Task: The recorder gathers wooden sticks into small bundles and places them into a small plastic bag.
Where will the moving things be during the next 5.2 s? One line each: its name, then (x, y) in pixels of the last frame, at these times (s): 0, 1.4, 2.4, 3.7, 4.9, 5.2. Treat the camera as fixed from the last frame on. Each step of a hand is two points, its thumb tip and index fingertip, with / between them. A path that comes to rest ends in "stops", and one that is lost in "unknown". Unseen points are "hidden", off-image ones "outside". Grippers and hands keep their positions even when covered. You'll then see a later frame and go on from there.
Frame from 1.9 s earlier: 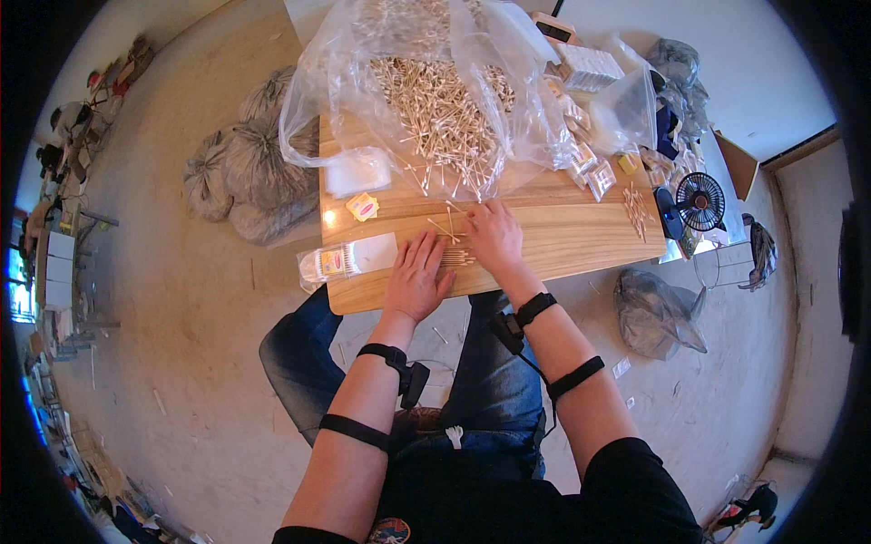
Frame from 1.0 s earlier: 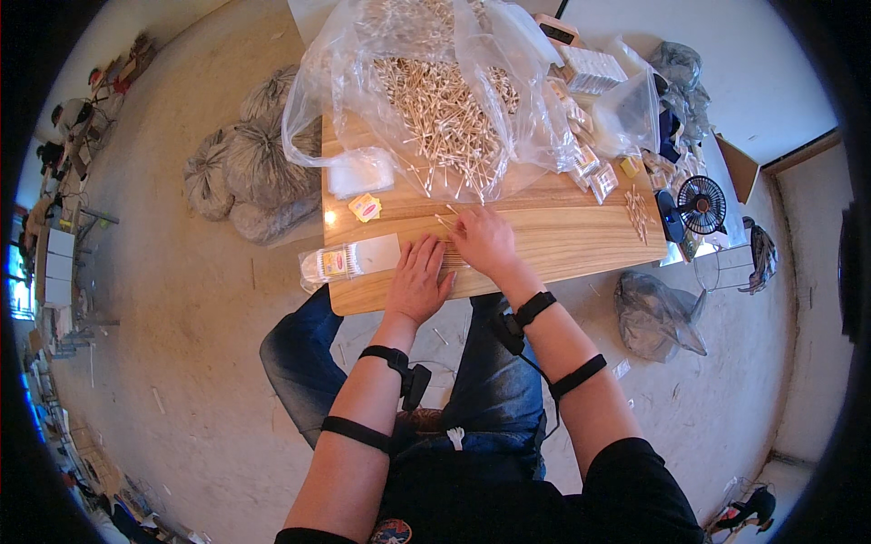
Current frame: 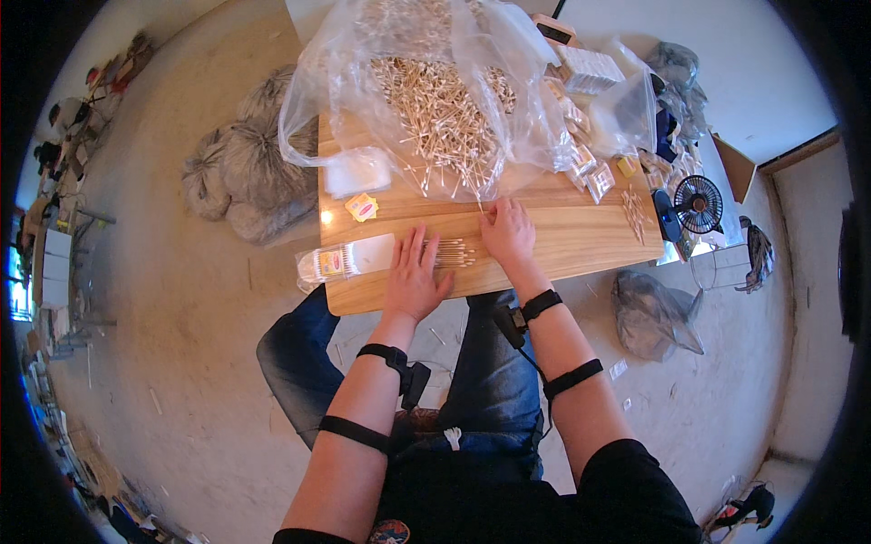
bundle of wooden cotton swabs: (452, 253) (440, 252) (444, 249) (444, 250) (428, 250) (402, 250)
right hand: (486, 214)/(493, 213) (449, 262)/(443, 229) (470, 254)/(463, 252) (462, 250)/(460, 242) (444, 263)/(444, 232) (421, 265)/(418, 233)

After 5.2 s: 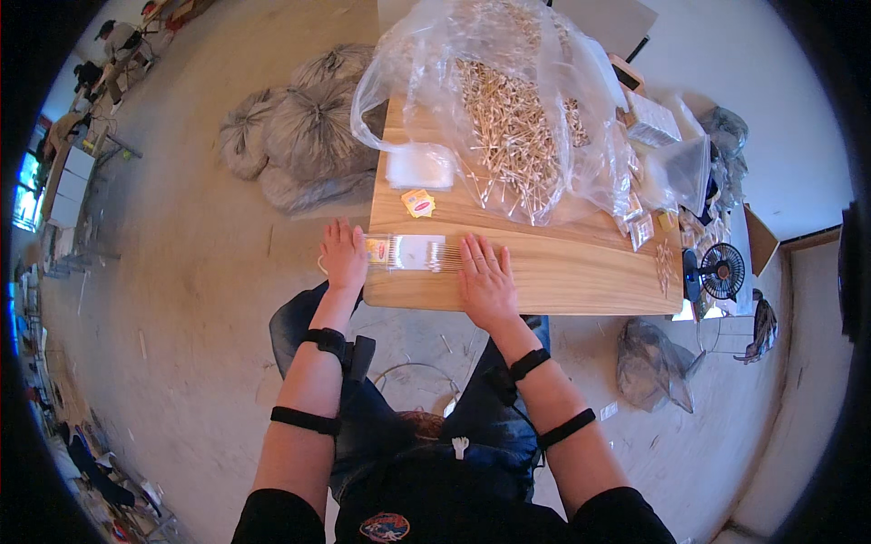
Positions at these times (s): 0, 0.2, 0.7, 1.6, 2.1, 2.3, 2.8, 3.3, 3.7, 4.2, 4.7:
bundle of wooden cotton swabs: (446, 253) (416, 251) (409, 251) hidden hidden hidden hidden hidden hidden hidden hidden
bundle of wooden cotton swabs: hidden hidden hidden hidden hidden (528, 196) (482, 242) (494, 242) (495, 244) (489, 251) (485, 258)
left hand: (359, 229)/(343, 219) (360, 229)/(350, 217) (356, 226)/(347, 220) (354, 227)/(345, 229) (468, 258)/(464, 229) (470, 261)/(466, 232) (463, 261)/(456, 226) (469, 260)/(463, 228) (466, 265)/(467, 248) (460, 269)/(457, 262) (461, 268)/(461, 258)
right hand: (462, 273)/(466, 240) (436, 269)/(438, 237) (417, 269)/(432, 228) (387, 269)/(405, 232) (512, 216)/(546, 194) (508, 203)/(541, 184) (490, 253)/(493, 236) (507, 245)/(516, 232) (514, 247)/(522, 243) (521, 269)/(527, 267) (504, 263)/(507, 256)

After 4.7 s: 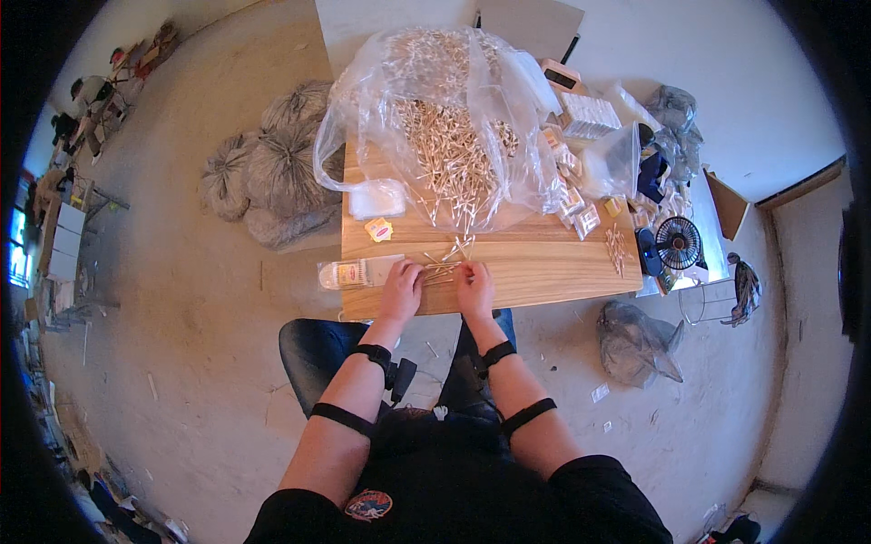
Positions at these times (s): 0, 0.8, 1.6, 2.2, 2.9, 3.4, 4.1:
left hand: (421, 279)/(419, 271) (427, 275)/(426, 263) (416, 270)/(414, 268) (407, 270)/(406, 268) (423, 279)/(419, 275) (416, 292)/(408, 264) (441, 289)/(432, 259)
right hand: (459, 269)/(461, 262) (455, 266)/(457, 259) (452, 264)/(455, 262) (457, 264)/(458, 261) (454, 265)/(454, 261) (451, 272)/(448, 268) (469, 258)/(476, 250)

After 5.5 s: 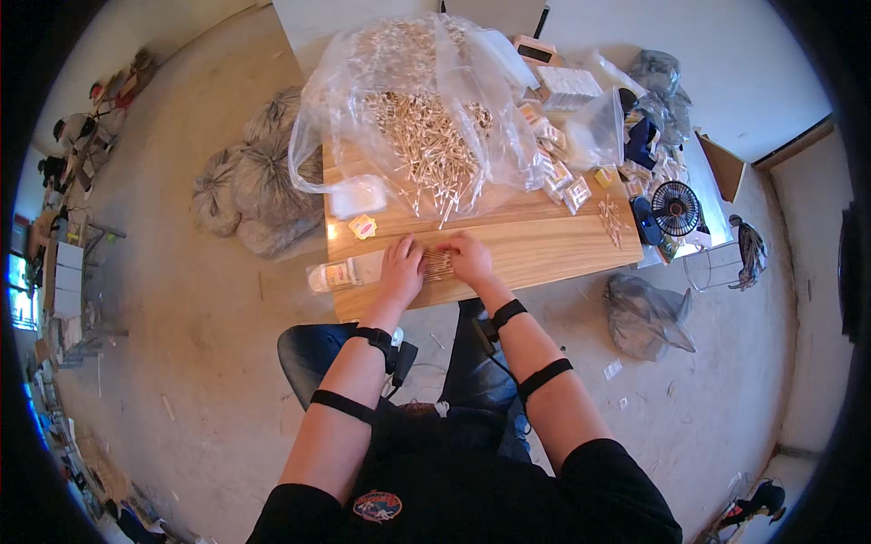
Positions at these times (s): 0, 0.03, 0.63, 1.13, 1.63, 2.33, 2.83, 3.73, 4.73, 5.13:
left hand: (420, 259)/(420, 243) (419, 260)/(420, 244) (428, 276)/(411, 246) stops
right hand: (451, 248)/(442, 246) (452, 248)/(443, 245) (436, 279)/(446, 241) (440, 248)/(443, 246) (499, 262)/(502, 267) (473, 282)/(489, 250) (441, 251)/(446, 226) (448, 242)/(444, 237) (433, 278)/(432, 251) (454, 268)/(448, 259)

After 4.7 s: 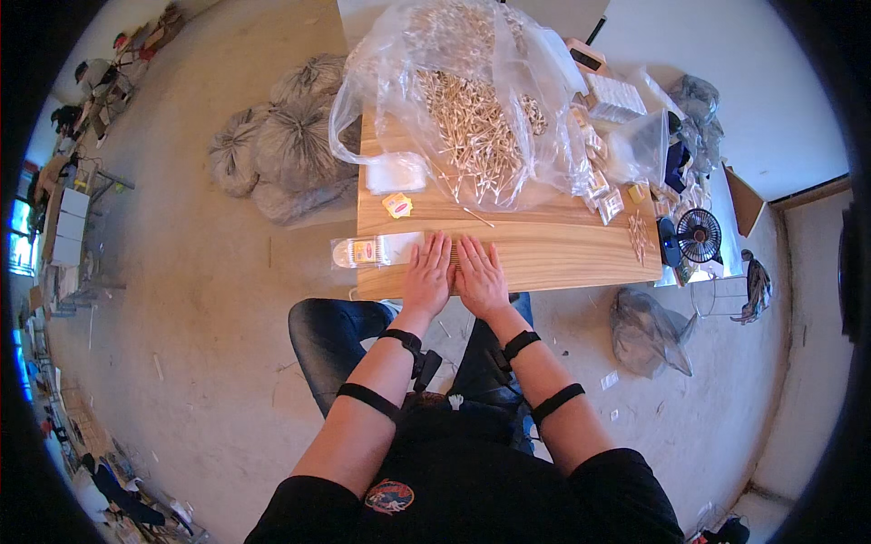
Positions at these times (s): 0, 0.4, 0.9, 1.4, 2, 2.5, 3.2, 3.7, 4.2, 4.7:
bundle of wooden cotton swabs: (453, 254) (461, 255) (458, 256) (458, 257) (458, 257) (459, 258) (456, 254) (444, 254) (395, 250) (388, 250)
left hand: (452, 266)/(447, 238) (452, 263)/(448, 236) (452, 265)/(446, 236) (451, 265)/(445, 235) (452, 265)/(446, 235) (452, 266)/(447, 236) (452, 264)/(446, 236) (395, 247)/(384, 226) (352, 234)/(345, 223) (353, 233)/(348, 223)
right hand: (458, 270)/(461, 243) (480, 263)/(476, 253) (480, 268)/(474, 267) (475, 266)/(472, 263) (474, 264)/(472, 262) (474, 262)/(472, 255) (461, 270)/(468, 240) (457, 264)/(461, 235) (411, 259)/(413, 229) (398, 263)/(398, 235)

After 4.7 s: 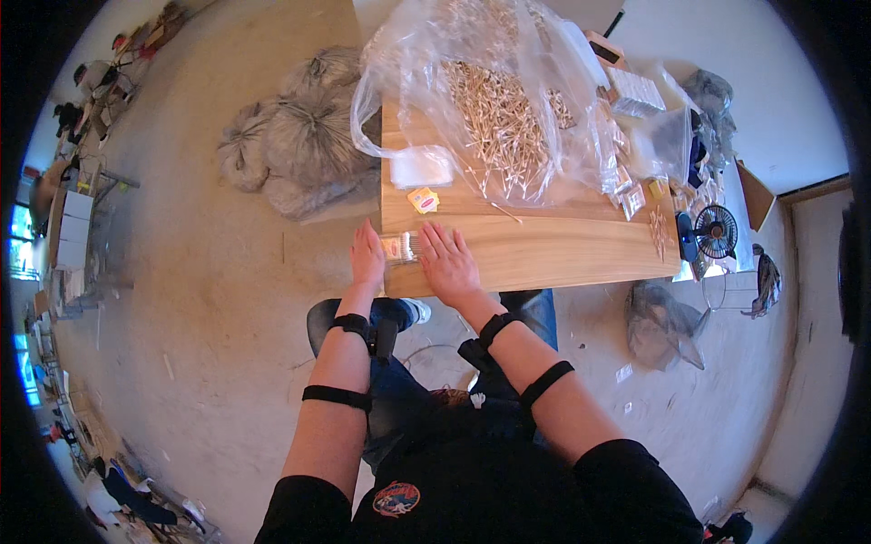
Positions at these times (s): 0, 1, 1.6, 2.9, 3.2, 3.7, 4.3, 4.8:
small clear plastic bag with yellow label: (393, 248) (365, 255) (368, 253) (385, 254) (383, 245) (383, 255) (378, 252) (347, 269)
left hand: (374, 229)/(367, 218) (353, 235)/(352, 225) (351, 230)/(353, 223) (359, 232)/(359, 246) (357, 230)/(354, 241) (355, 244)/(353, 229) (372, 252)/(373, 234) (337, 277)/(334, 252)
right hand: (423, 259)/(423, 231) (414, 264)/(407, 234) (405, 275)/(412, 235) (394, 275)/(408, 234) (392, 275)/(408, 232) (393, 278)/(406, 242) (377, 282)/(391, 245) (357, 301)/(353, 257)

